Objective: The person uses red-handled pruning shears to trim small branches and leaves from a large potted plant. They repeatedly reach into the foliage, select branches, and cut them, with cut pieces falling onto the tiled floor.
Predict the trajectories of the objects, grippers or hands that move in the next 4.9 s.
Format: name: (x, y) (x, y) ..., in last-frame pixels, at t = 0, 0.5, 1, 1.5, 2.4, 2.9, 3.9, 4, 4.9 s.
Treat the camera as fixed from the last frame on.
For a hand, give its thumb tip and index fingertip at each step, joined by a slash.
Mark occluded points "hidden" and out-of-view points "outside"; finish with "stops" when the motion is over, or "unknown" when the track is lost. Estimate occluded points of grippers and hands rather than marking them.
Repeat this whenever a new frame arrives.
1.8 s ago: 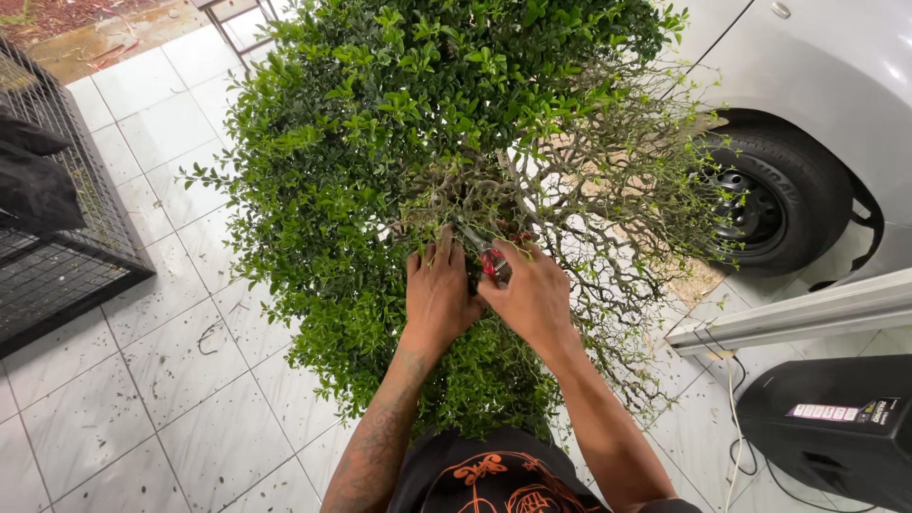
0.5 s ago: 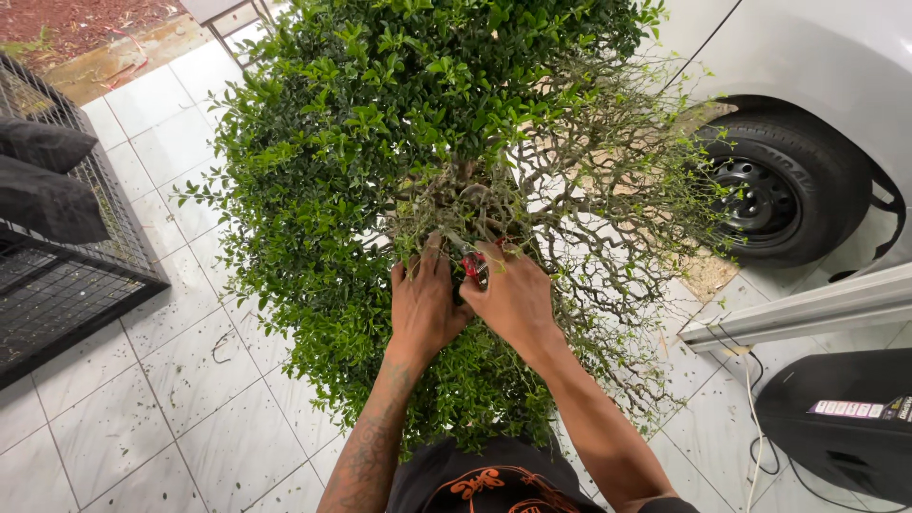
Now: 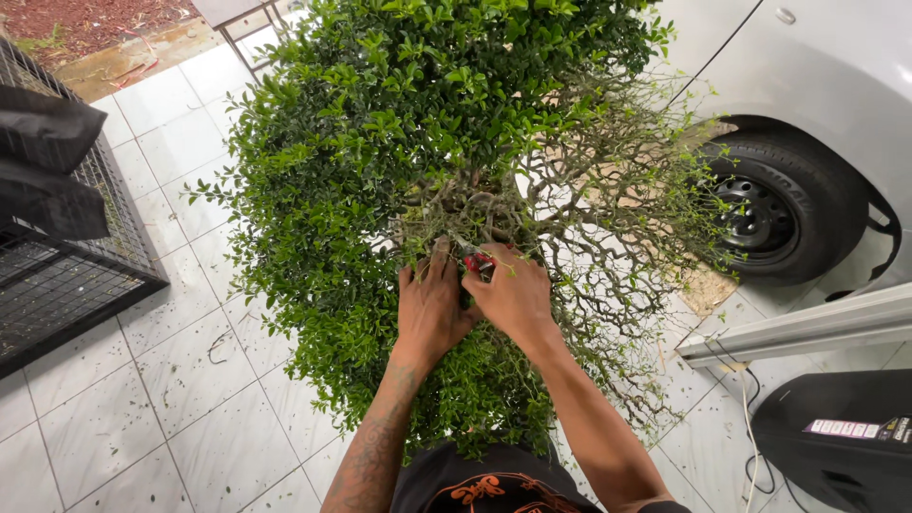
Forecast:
red-handled pruning shears: (477, 261) (476, 258) (476, 262) (473, 265) (475, 262) (469, 260) (459, 257) (460, 257) (478, 267)
left hand: (477, 310)/(452, 264) (486, 303)/(453, 266) (482, 318)/(443, 257) (472, 316)/(443, 254) (466, 313)/(437, 245) (465, 312)/(440, 248) (471, 309)/(444, 256) (475, 303)/(441, 254) (483, 291)/(436, 237)
right hand: (466, 272)/(483, 248) (465, 271)/(484, 250) (466, 280)/(483, 252) (470, 285)/(480, 253) (476, 287)/(485, 254) (469, 280)/(472, 245) (436, 273)/(465, 252) (438, 273)/(468, 251) (469, 289)/(486, 263)

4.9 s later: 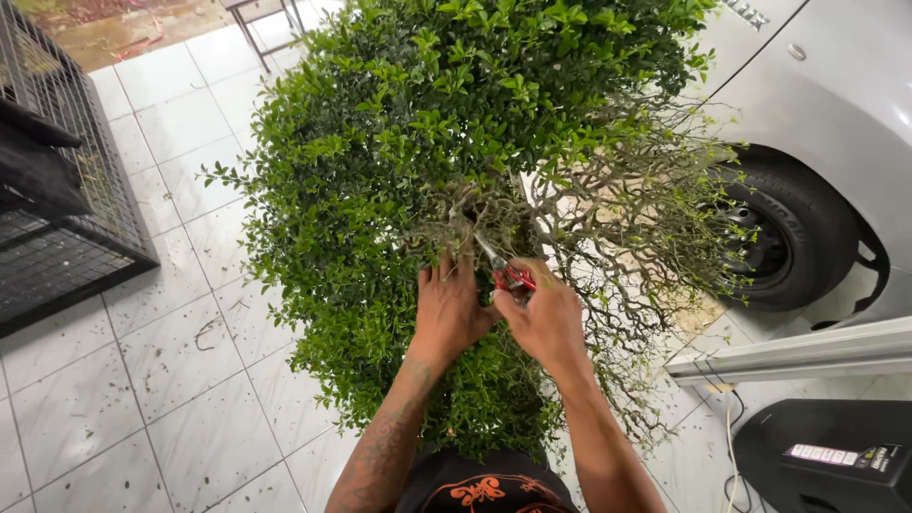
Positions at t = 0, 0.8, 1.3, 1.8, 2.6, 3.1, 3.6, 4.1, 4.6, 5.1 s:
red-handled pruning shears: (507, 274) (527, 302) (528, 305) (525, 305) (541, 313) (538, 303) (500, 273) stops
left hand: (510, 298)/(466, 241) (525, 304)/(466, 237) (522, 299)/(466, 228) (511, 295)/(462, 228) (519, 299)/(465, 235) (512, 310)/(479, 258) (486, 311)/(480, 259) (494, 319)/(481, 260) (511, 311)/(480, 264) (510, 315)/(479, 269)
right hand: (498, 295)/(514, 270) (526, 330)/(533, 300) (527, 335)/(538, 304) (524, 332)/(535, 300) (543, 339)/(546, 308) (533, 337)/(550, 292) (496, 292)/(510, 263) (501, 283)/(516, 257) (500, 275)/(516, 264) (501, 272)/(512, 261)

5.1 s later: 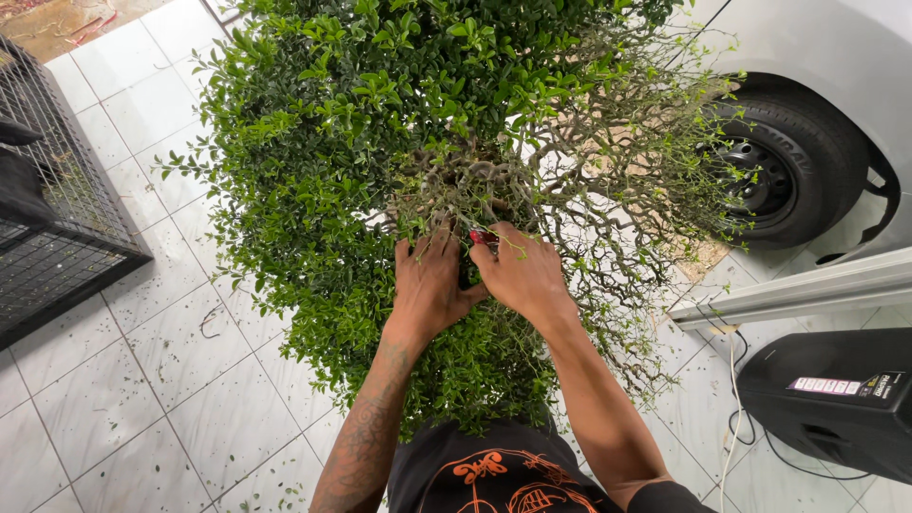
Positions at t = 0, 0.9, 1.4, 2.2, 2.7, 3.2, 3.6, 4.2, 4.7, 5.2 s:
red-handled pruning shears: (479, 237) (480, 239) (486, 229) (483, 224) (488, 236) (510, 260) (531, 277) (514, 260) stops
left hand: (493, 288)/(456, 242) (477, 287)/(455, 224) (470, 283)/(458, 228) (471, 277)/(453, 240) (475, 279)/(455, 225) (507, 276)/(453, 220) (509, 283)/(472, 214) (497, 281)/(467, 238) stops
right hand: (479, 244)/(492, 230) (480, 249)/(497, 232) (490, 261)/(486, 220) (484, 260)/(480, 220) (489, 269)/(492, 226) (505, 288)/(518, 249) (529, 303)/(544, 264) (512, 284)/(524, 245) stops

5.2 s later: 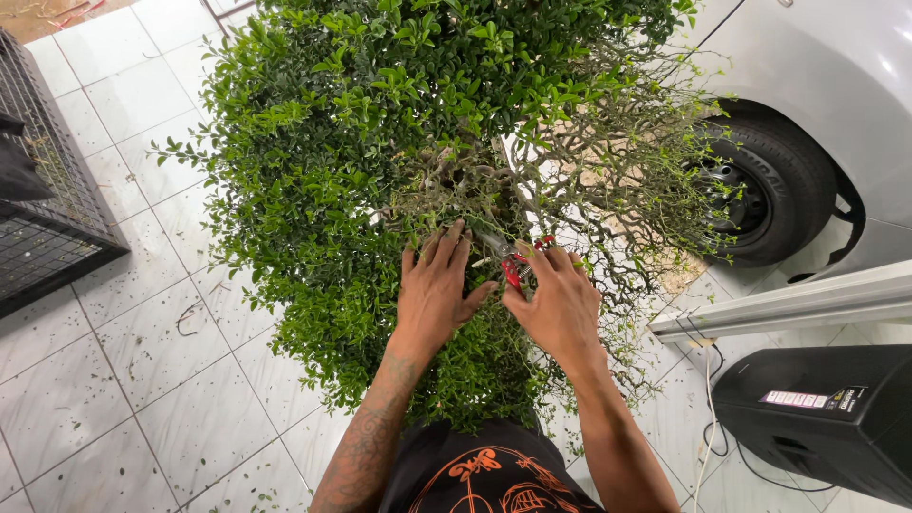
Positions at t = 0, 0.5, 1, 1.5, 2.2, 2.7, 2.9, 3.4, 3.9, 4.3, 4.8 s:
red-handled pruning shears: (513, 259) (520, 263) (506, 252) (517, 257) (508, 254) (509, 259) (503, 259) (496, 257) (492, 250) (489, 250) (497, 253)
right hand: (513, 285)/(520, 245) (520, 286)/(530, 248) (505, 274)/(515, 239) (510, 277)/(527, 245) (501, 277)/(518, 243) (504, 279)/(517, 247) (500, 280)/(508, 245) (499, 284)/(501, 245) (490, 276)/(500, 236) (484, 278)/(497, 238) (497, 281)/(503, 242)

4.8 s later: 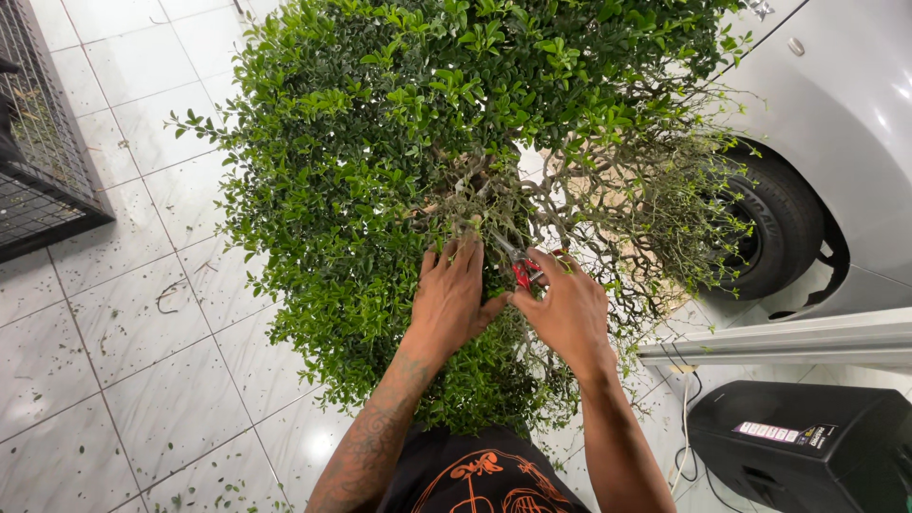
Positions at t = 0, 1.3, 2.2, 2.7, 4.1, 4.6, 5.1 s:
red-handled pruning shears: (523, 265) (520, 258) (508, 264) (555, 285) (533, 274) (534, 264) (532, 264)
left hand: (516, 296)/(479, 244) (513, 293)/(479, 244) (510, 301)/(475, 246) (537, 288)/(491, 222) (524, 299)/(488, 256) (525, 299)/(499, 249) (521, 300)/(487, 251)
right hand: (521, 293)/(530, 255) (515, 284)/(519, 241) (509, 287)/(510, 255) (550, 310)/(568, 272) (520, 288)/(538, 266) (530, 293)/(542, 261) (534, 293)/(532, 257)

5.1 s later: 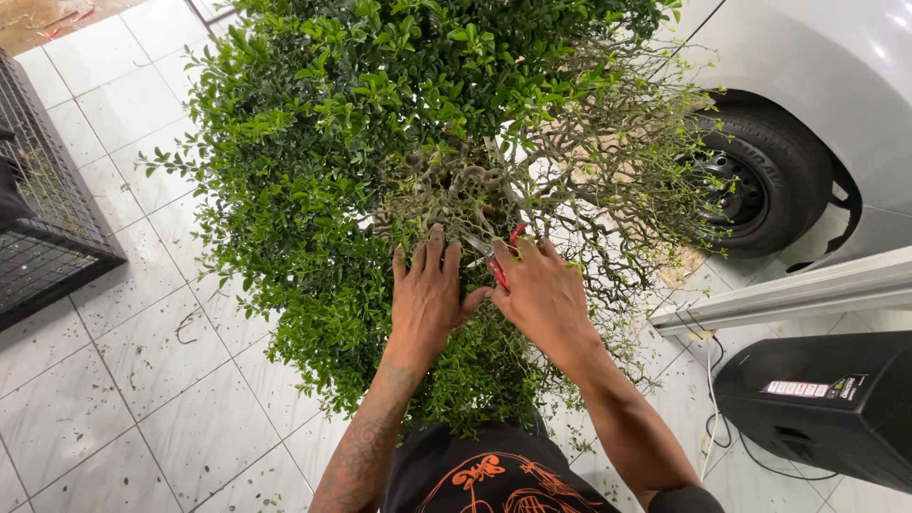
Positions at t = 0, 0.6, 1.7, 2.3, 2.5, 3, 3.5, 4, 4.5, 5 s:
red-handled pruning shears: (497, 254) (493, 246) (498, 251) (497, 250) (496, 252) (494, 250) (493, 249) (520, 262) (562, 291) (616, 336)
left hand: (493, 290)/(454, 246) (492, 288)/(455, 252) (489, 289)/(455, 246) (489, 290)/(453, 249) (489, 290)/(454, 249) (489, 292)/(453, 250) (487, 289)/(452, 250) (468, 253)/(454, 244) (459, 241)/(452, 251) (465, 276)/(447, 243)
right hand: (502, 282)/(497, 247) (504, 275)/(493, 244) (507, 276)/(497, 247) (510, 281)/(497, 248) (503, 275)/(494, 243) (504, 278)/(494, 244) (505, 277)/(495, 246) (526, 290)/(524, 249) (565, 320)/(568, 272) (622, 359)/(610, 311)

